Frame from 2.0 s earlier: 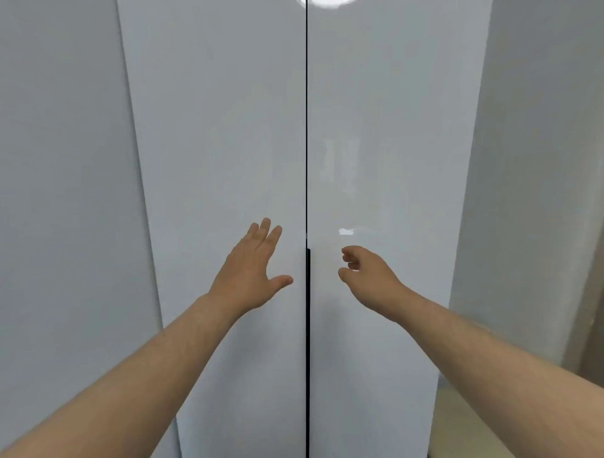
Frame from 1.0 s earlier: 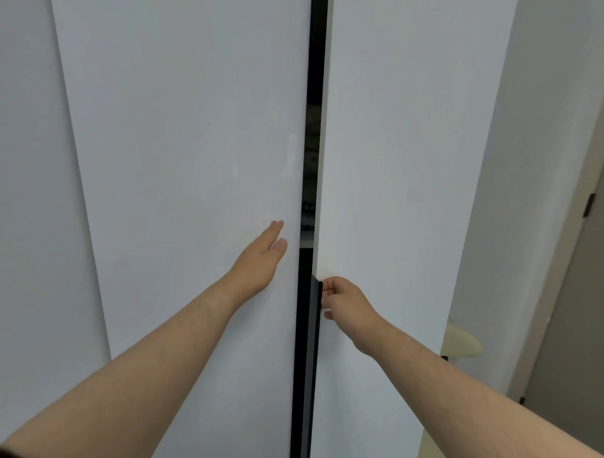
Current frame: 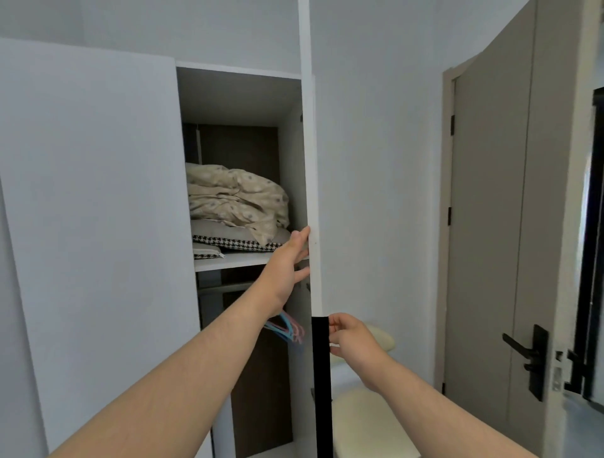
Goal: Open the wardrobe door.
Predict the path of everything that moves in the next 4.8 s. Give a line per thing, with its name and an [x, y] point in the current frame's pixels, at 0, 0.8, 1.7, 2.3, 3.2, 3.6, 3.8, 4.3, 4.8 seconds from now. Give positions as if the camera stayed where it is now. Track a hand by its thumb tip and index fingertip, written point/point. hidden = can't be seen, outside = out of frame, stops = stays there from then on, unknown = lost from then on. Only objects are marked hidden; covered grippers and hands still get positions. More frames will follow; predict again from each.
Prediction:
white wardrobe door with black handle: [316, 274] [346, 284] [321, 145] stops
plain white wardrobe door: [104, 264] [104, 264] [104, 264] [104, 264] [82, 240] outside outside outside [20, 145]
left hand: [298, 230]/[313, 226] [375, 236]/[381, 232] [176, 234]/[152, 211] [199, 240]/[172, 214] [145, 258]/[109, 212] outside outside outside outside
right hand: [332, 343]/[318, 329] [398, 334]/[384, 318] [224, 257]/[227, 234] [210, 267]/[214, 263] [170, 211]/[160, 210] outside outside outside outside

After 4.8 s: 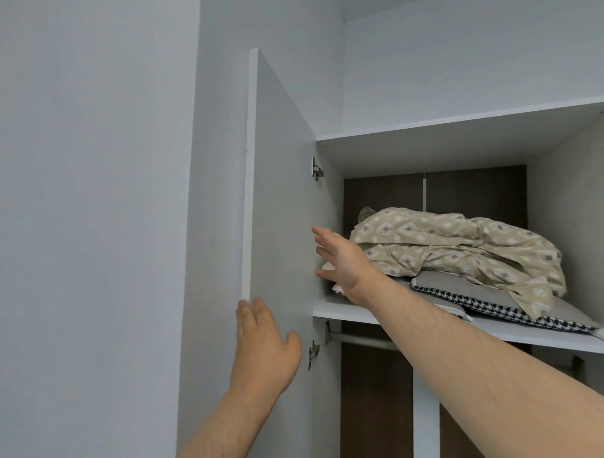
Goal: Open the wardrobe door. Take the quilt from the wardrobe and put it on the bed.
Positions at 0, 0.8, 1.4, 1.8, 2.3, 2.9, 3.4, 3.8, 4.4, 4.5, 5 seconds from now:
beige diamond-patterned quilt: [453, 232] [453, 232] [453, 232] [453, 232] [453, 232] [437, 238] [437, 228] [454, 240] [476, 290] [482, 304] outside
left hand: [288, 325]/[251, 292] [423, 241]/[405, 227] [425, 214]/[408, 202] [423, 204]/[404, 201] [412, 217]/[386, 225] [406, 225]/[393, 229] [396, 211]/[383, 217] [402, 215]/[386, 224] [399, 246]/[378, 254] [401, 253]/[379, 261] [484, 340]/[455, 341]
right hand: [323, 229]/[312, 226] [536, 255]/[536, 242] [511, 224]/[519, 215] [495, 210]/[515, 208] [478, 227]/[497, 234] [484, 234]/[498, 238] [495, 212]/[514, 217] [528, 220]/[554, 225] outside outside unknown

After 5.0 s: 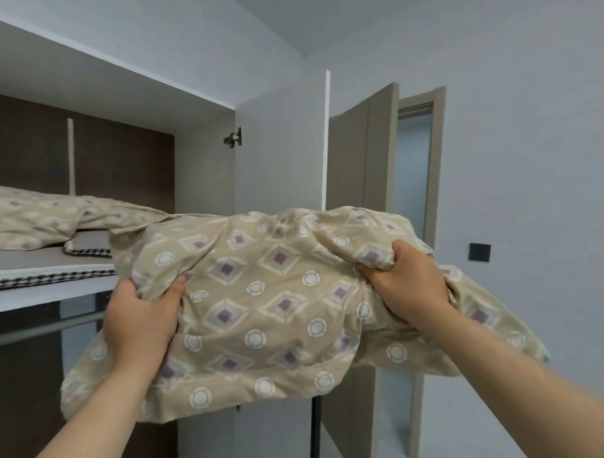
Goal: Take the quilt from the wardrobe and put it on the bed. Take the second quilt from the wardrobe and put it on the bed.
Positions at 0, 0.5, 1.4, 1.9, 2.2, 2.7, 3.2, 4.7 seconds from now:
beige diamond-patterned quilt: [269, 302] outside outside outside outside outside outside hidden
left hand: [182, 272]/[156, 282] [518, 309]/[478, 310] outside outside outside outside outside unknown
right hand: [357, 258]/[386, 267] outside unknown

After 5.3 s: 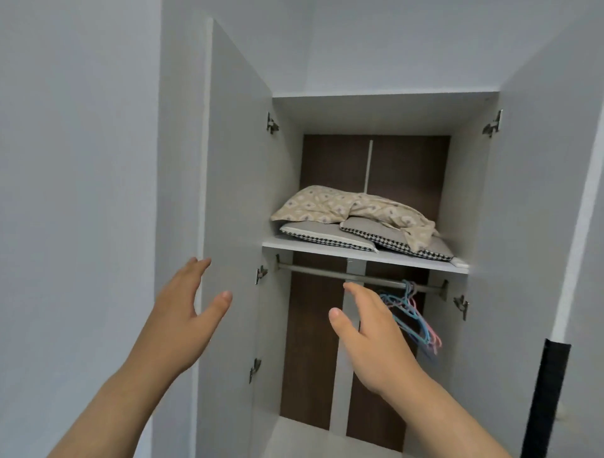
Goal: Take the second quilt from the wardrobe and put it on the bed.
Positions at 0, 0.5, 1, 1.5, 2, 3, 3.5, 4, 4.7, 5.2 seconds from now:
beige diamond-patterned quilt: [354, 208] [354, 208] [354, 208] [354, 208] [354, 208] [355, 208] [352, 190] [359, 201] [368, 240] [360, 259]
left hand: [224, 290]/[208, 251] [333, 249]/[319, 223] [343, 225]/[333, 207] [329, 206]/[320, 198] [331, 186]/[319, 185] [330, 200]/[318, 203] [325, 187]/[317, 193] [329, 191]/[320, 197] [329, 222]/[316, 228] [324, 238]/[311, 245]
right hand: [331, 308]/[341, 276] [436, 279]/[448, 258] [414, 248]/[426, 232] [370, 219]/[382, 209] [391, 190]/[404, 194] [380, 207]/[396, 209] [379, 187]/[390, 191] [396, 198]/[409, 200] [424, 237]/[446, 244] [426, 259]/[455, 270]

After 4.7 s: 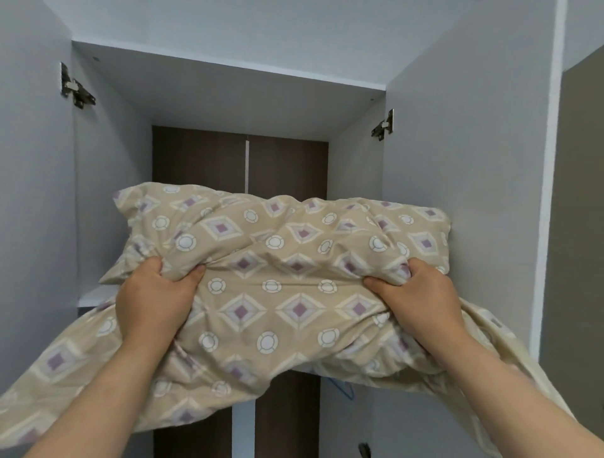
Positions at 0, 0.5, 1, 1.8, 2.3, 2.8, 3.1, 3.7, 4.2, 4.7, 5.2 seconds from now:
beige diamond-patterned quilt: [278, 288] [291, 341] outside hidden hidden hidden hidden hidden hidden hidden hidden
left hand: [203, 261]/[177, 276] [195, 301]/[165, 323] [450, 442]/[388, 448] unknown
right hand: [365, 273]/[391, 278] [419, 336]/[472, 352] unknown

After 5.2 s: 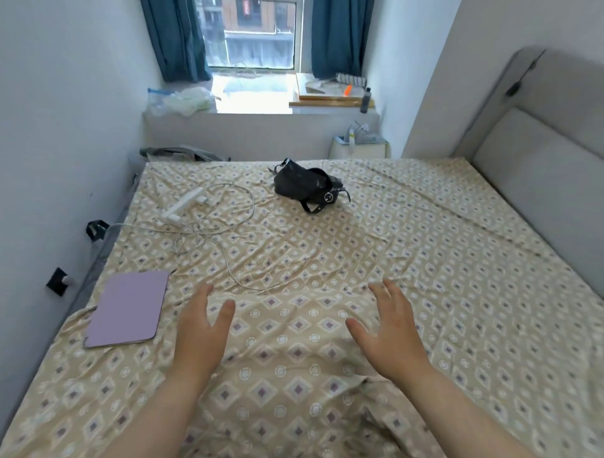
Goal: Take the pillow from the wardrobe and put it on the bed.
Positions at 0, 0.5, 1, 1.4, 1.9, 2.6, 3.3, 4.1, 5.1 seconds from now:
left hand: [230, 298]/[213, 279] [436, 238]/[400, 193] unknown
right hand: [347, 316]/[369, 280] outside unknown

